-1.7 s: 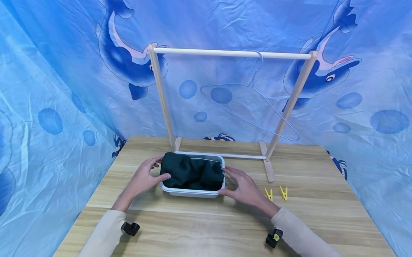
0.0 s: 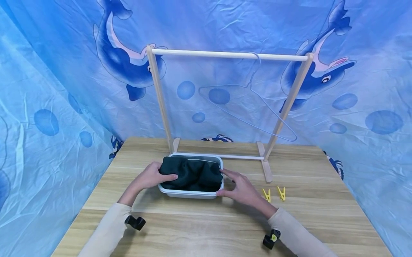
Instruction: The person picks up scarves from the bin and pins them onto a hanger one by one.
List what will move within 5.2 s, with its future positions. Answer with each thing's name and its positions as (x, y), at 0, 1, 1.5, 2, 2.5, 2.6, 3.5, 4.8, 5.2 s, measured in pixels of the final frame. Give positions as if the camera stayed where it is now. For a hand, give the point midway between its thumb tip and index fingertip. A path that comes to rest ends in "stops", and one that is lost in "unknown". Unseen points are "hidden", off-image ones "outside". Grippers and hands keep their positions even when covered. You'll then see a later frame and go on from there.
dark green scarf: (191, 173) (193, 173) (194, 173) (194, 174) (193, 173) (193, 173) (193, 173) (188, 166) (184, 163)
left hand: (166, 179) (175, 174) (171, 180) (174, 179) (175, 170) (174, 171) (176, 165) (167, 152) (163, 146)

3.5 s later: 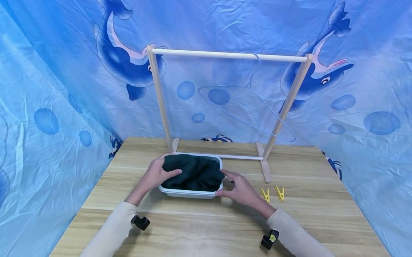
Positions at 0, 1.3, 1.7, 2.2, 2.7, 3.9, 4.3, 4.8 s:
dark green scarf: (192, 173) (188, 166) (184, 163) (179, 153) (179, 151) (184, 153) (186, 153) (188, 153)
left hand: (175, 165) (167, 152) (163, 146) (156, 136) (156, 133) (162, 135) (164, 135) (167, 135)
right hand: (214, 182) (214, 182) (213, 184) (215, 182) (227, 163) (262, 102) (265, 105) (274, 97)

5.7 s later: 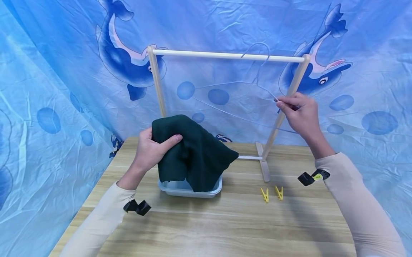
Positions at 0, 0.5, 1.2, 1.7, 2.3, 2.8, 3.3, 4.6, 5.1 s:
dark green scarf: (192, 153) (200, 153) (215, 146) (215, 138) (217, 147) (214, 143) (213, 138) (212, 150) (213, 151)
light blue wire hanger: (252, 99) (240, 112) (227, 127) (221, 127) (224, 132) (217, 133) (215, 135) (216, 130) (216, 131)
left hand: (172, 135) (177, 132) (189, 123) (189, 112) (191, 125) (189, 121) (189, 118) (191, 132) (189, 132)
right hand: (275, 100) (264, 112) (251, 128) (247, 133) (245, 136) (241, 138) (241, 147) (241, 134) (241, 134)

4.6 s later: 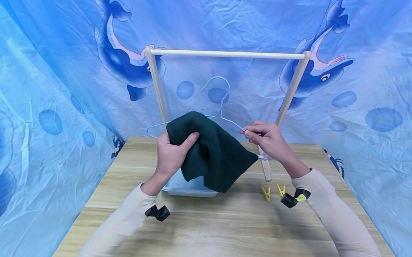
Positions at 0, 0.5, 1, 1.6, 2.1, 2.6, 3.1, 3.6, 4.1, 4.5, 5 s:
dark green scarf: (210, 151) (211, 151) (212, 150) (210, 153) (209, 156) (208, 158) (209, 161) (211, 161) (214, 160) (216, 163) (212, 165)
light blue wire hanger: (216, 130) (215, 131) (218, 129) (218, 125) (219, 124) (214, 129) (219, 121) (220, 118) (224, 116) (220, 120) (215, 124)
left hand: (190, 133) (188, 133) (184, 137) (185, 131) (177, 129) (178, 129) (174, 134) (163, 136) (162, 140) (182, 146) (235, 155)
right hand: (241, 133) (240, 134) (242, 132) (242, 128) (245, 128) (241, 131) (246, 126) (249, 122) (251, 119) (248, 121) (242, 123)

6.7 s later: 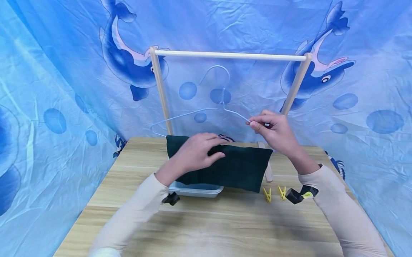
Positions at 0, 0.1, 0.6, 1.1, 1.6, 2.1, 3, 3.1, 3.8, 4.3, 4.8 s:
left hand: (222, 150) (213, 149) (200, 151) (198, 152) (201, 154) (199, 153) (179, 129) (178, 128) (175, 132) (173, 131) (170, 130)
right hand: (247, 124) (248, 124) (252, 124) (255, 126) (252, 128) (252, 128) (250, 126) stops

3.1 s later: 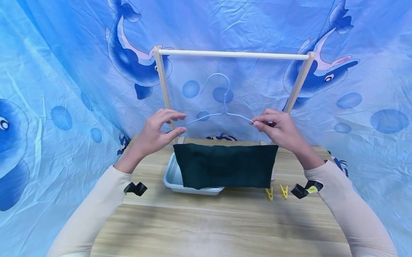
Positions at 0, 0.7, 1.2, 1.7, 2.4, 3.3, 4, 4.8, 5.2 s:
dark green scarf: (225, 166) (227, 165) (226, 164) (223, 164) (218, 160) (217, 156) stops
light blue wire hanger: (225, 126) (227, 126) (226, 124) (225, 124) (219, 120) (217, 115) stops
yellow clothespin: (285, 192) (285, 192) (285, 192) (285, 192) (285, 192) (285, 192) (285, 192) (286, 183) (282, 172)
left hand: (181, 125) (178, 130) (176, 128) (173, 128) (167, 124) (164, 119) stops
right hand: (251, 124) (253, 122) (253, 121) (253, 122) (285, 127) (286, 173) (281, 187) (280, 184) (278, 174)

